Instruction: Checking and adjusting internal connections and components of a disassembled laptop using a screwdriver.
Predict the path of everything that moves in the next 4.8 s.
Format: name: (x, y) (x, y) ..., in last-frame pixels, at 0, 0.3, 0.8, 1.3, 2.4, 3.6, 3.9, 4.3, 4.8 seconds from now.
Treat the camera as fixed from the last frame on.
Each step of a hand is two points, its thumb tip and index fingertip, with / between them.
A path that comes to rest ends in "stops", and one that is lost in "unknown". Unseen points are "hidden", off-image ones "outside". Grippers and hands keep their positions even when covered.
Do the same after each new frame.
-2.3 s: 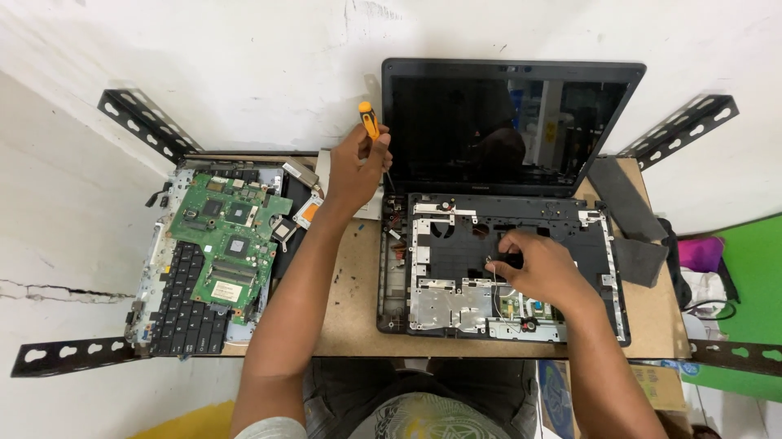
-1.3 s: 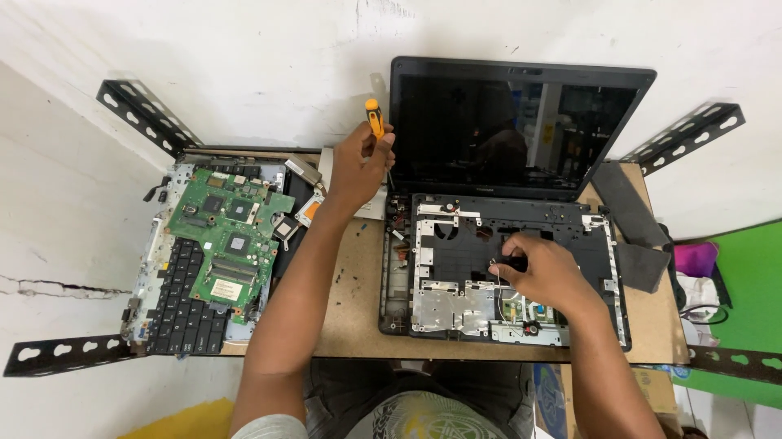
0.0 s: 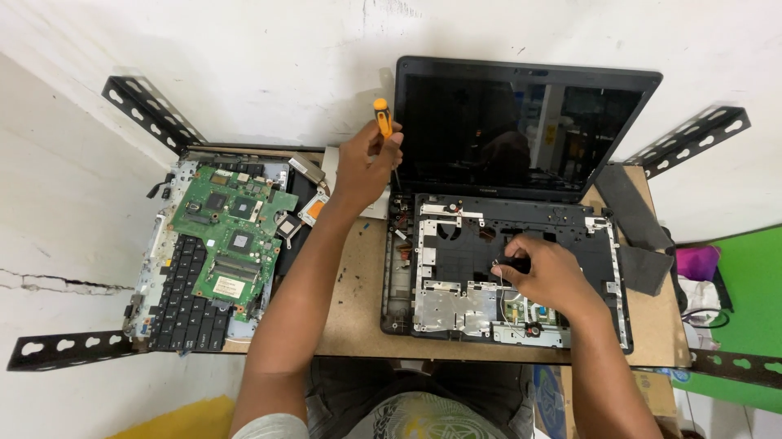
orange-handled screwdriver: (387, 133) (388, 134) (386, 135) (382, 137) (409, 140) (435, 143) (447, 143) (459, 145) (436, 138)
left hand: (398, 132)/(402, 130) (397, 133)/(402, 131) (397, 135)/(401, 133) (391, 137)/(395, 133) (420, 141)/(422, 138) (446, 145)/(448, 143) (456, 145)/(458, 143) (468, 150)/(470, 144) (441, 143)/(446, 141)

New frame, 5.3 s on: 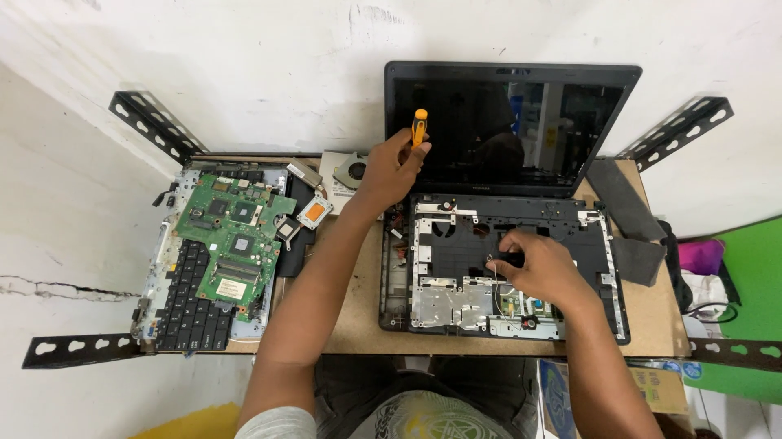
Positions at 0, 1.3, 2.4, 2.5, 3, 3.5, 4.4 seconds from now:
orange-handled screwdriver: (417, 140) (383, 140) (385, 141) (383, 140) (397, 141) (396, 141) (382, 154)
left hand: (424, 142)/(428, 141) (392, 139)/(396, 137) (395, 140)/(399, 138) (393, 139)/(397, 138) (404, 138)/(409, 138) (406, 142)/(410, 141) (390, 153)/(395, 146)

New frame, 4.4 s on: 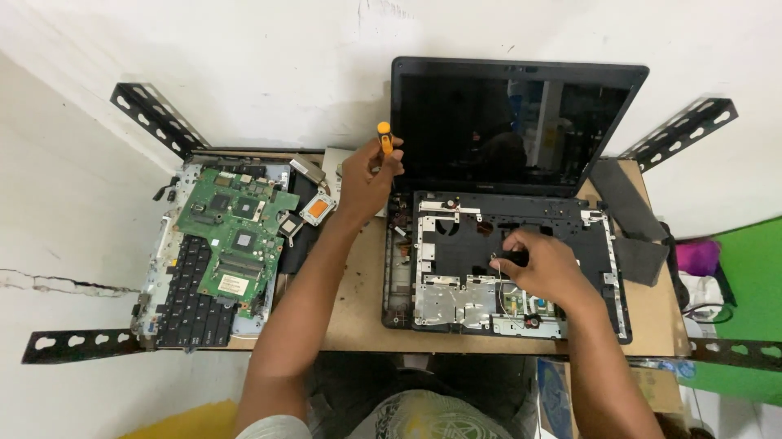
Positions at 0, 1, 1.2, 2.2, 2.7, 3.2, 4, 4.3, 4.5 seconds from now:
black and silver laptop top cover frame: (519, 265) (518, 265) (518, 265) (488, 260) stops
left hand: (396, 149)/(401, 142) (393, 138)/(397, 131) (394, 139)/(398, 131) (390, 146)/(395, 134) (403, 149)/(411, 139) (410, 146)/(417, 134) (408, 147)/(416, 137) (406, 154)/(414, 143) (408, 160)/(418, 147)
right hand: (496, 259)/(505, 247) (495, 259)/(504, 246) (495, 260)/(504, 247) (464, 258)/(475, 244) (469, 230)/(469, 217) (421, 206)/(425, 191) (425, 203)/(423, 201) (424, 213)/(424, 210) (425, 217)/(425, 216)

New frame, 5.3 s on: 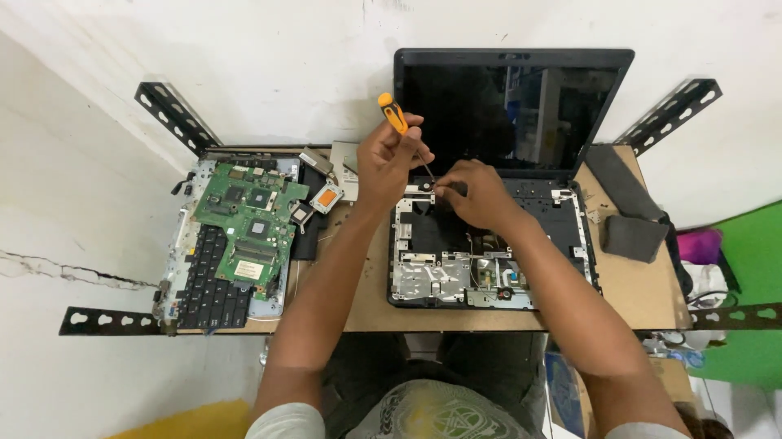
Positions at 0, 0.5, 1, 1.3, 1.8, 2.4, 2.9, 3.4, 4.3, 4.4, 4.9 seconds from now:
orange-handled screwdriver: (402, 129) (395, 125) (404, 130) (414, 131) (416, 129) (414, 128) (418, 133) (414, 133) (399, 128) (398, 128) (383, 125)
left hand: (414, 128)/(421, 119) (405, 123)/(412, 117) (412, 130)/(417, 122) (426, 131)/(429, 119) (427, 131)/(428, 117) (424, 129)/(427, 116) (427, 132)/(429, 118) (424, 134)/(426, 119) (409, 127)/(411, 115) (407, 126)/(409, 115) (393, 123)/(397, 113)
right hand: (438, 186)/(433, 189) (425, 184)/(424, 181) (419, 186)/(414, 186) (419, 189)/(416, 186) (423, 187)/(418, 186) (424, 185)/(419, 185) (424, 187)/(420, 187) (425, 188)/(421, 187) (422, 189)/(420, 185) (423, 188)/(418, 186) (426, 182)/(419, 179)

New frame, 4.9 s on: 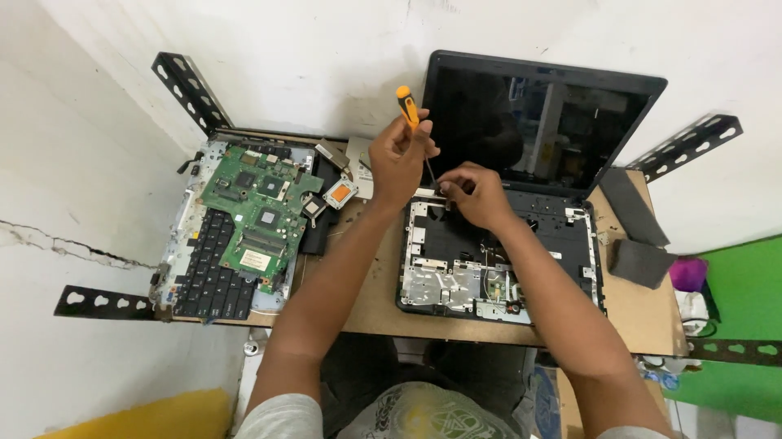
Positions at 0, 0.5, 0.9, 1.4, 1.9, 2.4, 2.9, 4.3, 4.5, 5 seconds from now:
orange-handled screwdriver: (414, 123) (401, 121) (397, 119) (397, 123) (391, 120) (392, 120) (397, 122) (428, 139) (424, 137) (414, 133)
left hand: (426, 122)/(429, 112) (408, 114)/(411, 104) (403, 114)/(407, 104) (404, 118)/(408, 104) (393, 115)/(398, 101) (396, 115)/(399, 102) (404, 119)/(408, 104) (438, 139)/(441, 124) (433, 135)/(436, 121) (422, 131)/(425, 117)

